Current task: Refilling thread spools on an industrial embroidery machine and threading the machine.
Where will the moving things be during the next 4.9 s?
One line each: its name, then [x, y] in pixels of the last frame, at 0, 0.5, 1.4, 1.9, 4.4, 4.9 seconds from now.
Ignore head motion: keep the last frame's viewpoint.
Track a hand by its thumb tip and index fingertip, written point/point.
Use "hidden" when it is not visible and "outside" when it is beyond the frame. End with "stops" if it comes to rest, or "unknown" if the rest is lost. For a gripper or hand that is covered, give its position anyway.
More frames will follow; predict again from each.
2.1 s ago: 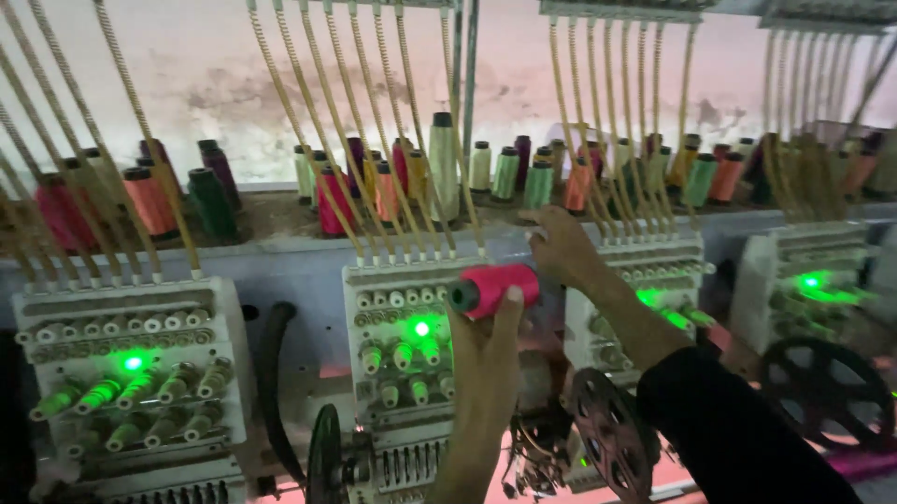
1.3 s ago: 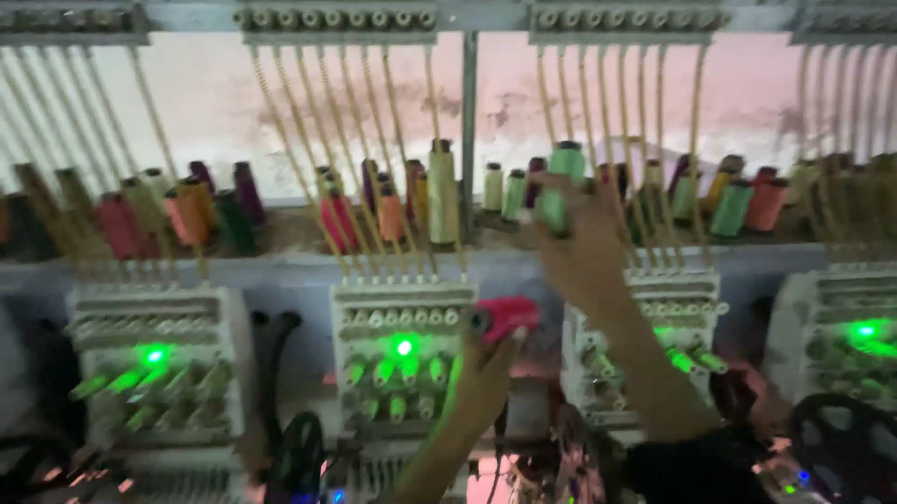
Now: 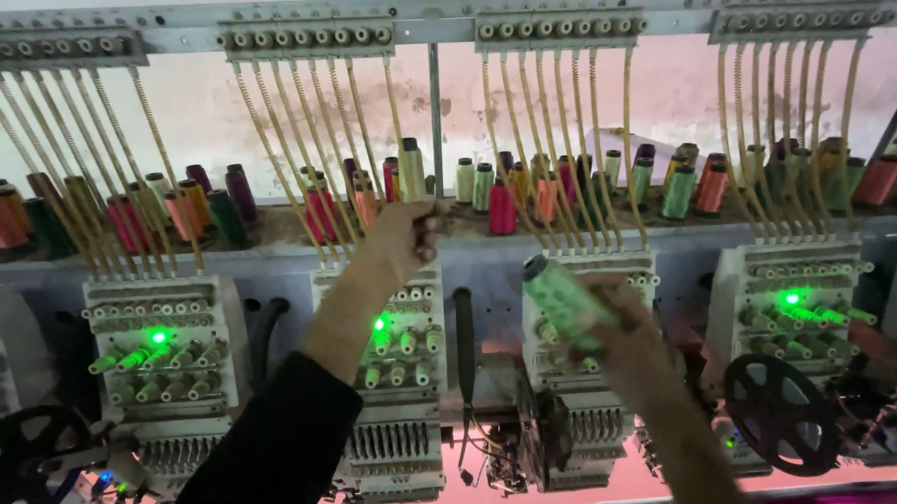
light green thread spool: [568, 304] [588, 174] [455, 155] [516, 189] hidden hidden
left hand: [429, 202]/[443, 210] [419, 178]/[432, 191] [460, 172]/[473, 168] [438, 167]/[445, 173] [506, 178]/[503, 186] [489, 161]/[497, 165]
right hand: [573, 326]/[581, 297] [589, 193]/[628, 158] [486, 177]/[485, 135] [544, 174]/[547, 172] unknown

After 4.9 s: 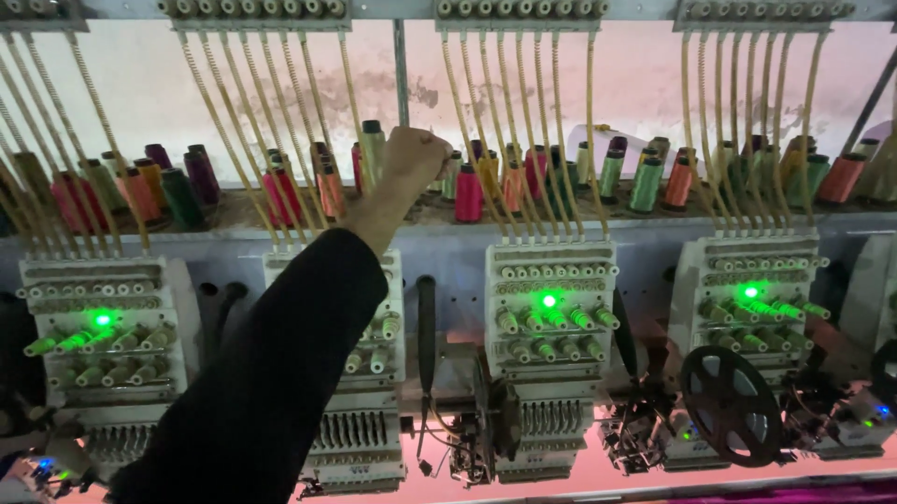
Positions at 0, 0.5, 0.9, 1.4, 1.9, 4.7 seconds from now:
light green thread spool: hidden hidden [485, 498] [437, 478] [432, 470] hidden
left hand: [444, 148]/[452, 153] [449, 241]/[455, 258] [425, 340]/[442, 357] [418, 340]/[413, 377] [434, 346]/[424, 332] outside

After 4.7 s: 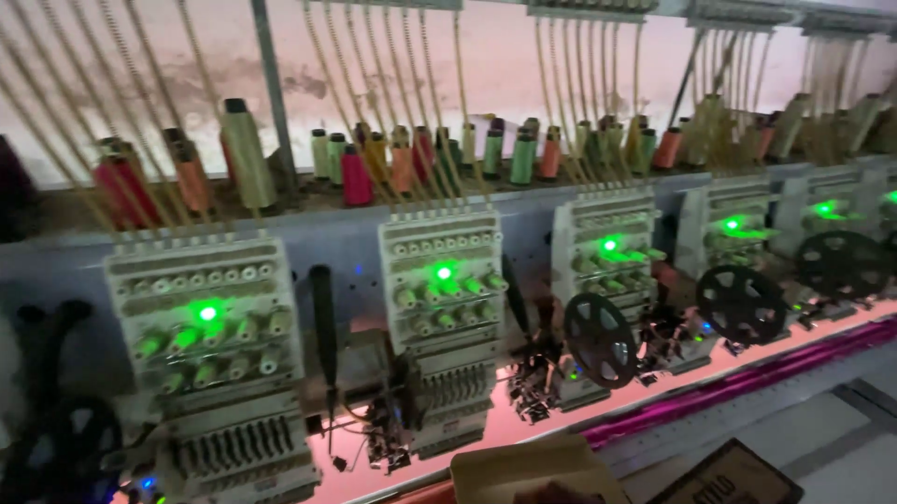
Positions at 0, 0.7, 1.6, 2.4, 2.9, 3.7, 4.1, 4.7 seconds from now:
pink thread spool: hidden [366, 381] [421, 235] [460, 250] [450, 253] [486, 250] [505, 249] [525, 246]
left hand: [521, 502]/[525, 440] [347, 426]/[375, 383] [385, 324]/[395, 350] [421, 271]/[415, 260] [369, 278]/[378, 266] [354, 261]/[353, 262] [348, 238]/[359, 249] [313, 221]/[299, 256]
right hand: outside/[517, 490] [368, 407]/[378, 347] [455, 197]/[414, 220] [481, 214]/[437, 241] [479, 222]/[420, 235] [507, 209]/[455, 234] [522, 204]/[467, 234] [532, 198]/[491, 234]

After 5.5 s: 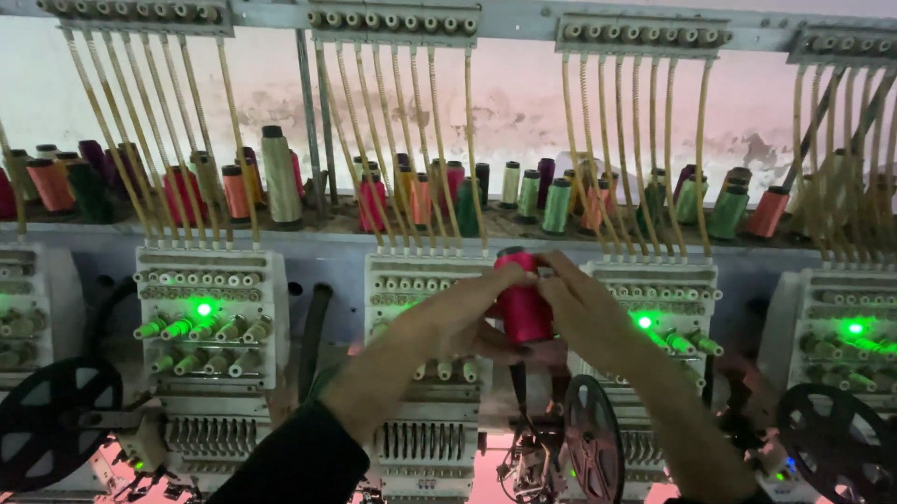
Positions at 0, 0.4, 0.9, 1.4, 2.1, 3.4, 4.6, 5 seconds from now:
pink thread spool: [523, 295] [468, 221] [468, 264] [411, 171] [545, 248] [437, 204] [501, 227] [504, 241]
light green thread spool: [556, 206] [556, 206] [556, 206] [556, 206] [556, 206] [556, 206] [543, 170] [577, 200]
left hand: [544, 272]/[522, 295] [465, 204]/[465, 205] [494, 248]/[484, 246] [410, 155]/[417, 156] [547, 254]/[536, 266] [407, 169]/[448, 221] [514, 225]/[496, 220] [522, 246]/[510, 235]
right hand: [529, 276]/[521, 257] [516, 367]/[508, 382] [549, 396]/[542, 412] [558, 431]/[571, 451] [549, 280]/[549, 242] [520, 375]/[526, 394] [522, 195]/[525, 175] [547, 216]/[546, 190]

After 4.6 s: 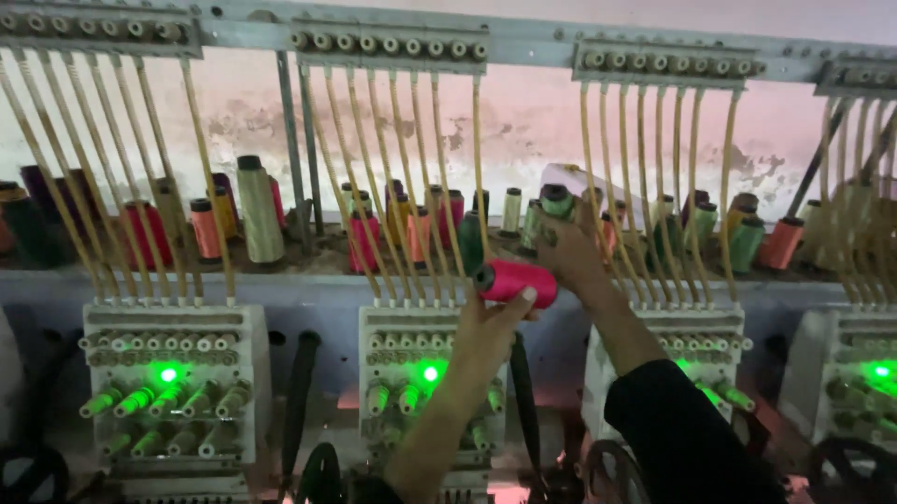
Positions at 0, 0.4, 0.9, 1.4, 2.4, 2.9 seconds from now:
pink thread spool: [516, 283] [519, 296] [545, 303] [531, 306] [560, 241] [569, 252]
light green thread spool: [555, 210] [620, 266] [646, 302] [636, 364] [662, 368] [660, 373]
left hand: [533, 284]/[508, 272] [539, 303]/[524, 288] [568, 304]/[549, 292] [559, 309]/[535, 301] [576, 241]/[548, 246] [553, 263]/[558, 282]
right hand: [532, 237]/[533, 214] [575, 279]/[572, 248] [668, 279]/[658, 263] [587, 335]/[586, 314] [593, 348]/[580, 326] [594, 348]/[579, 329]

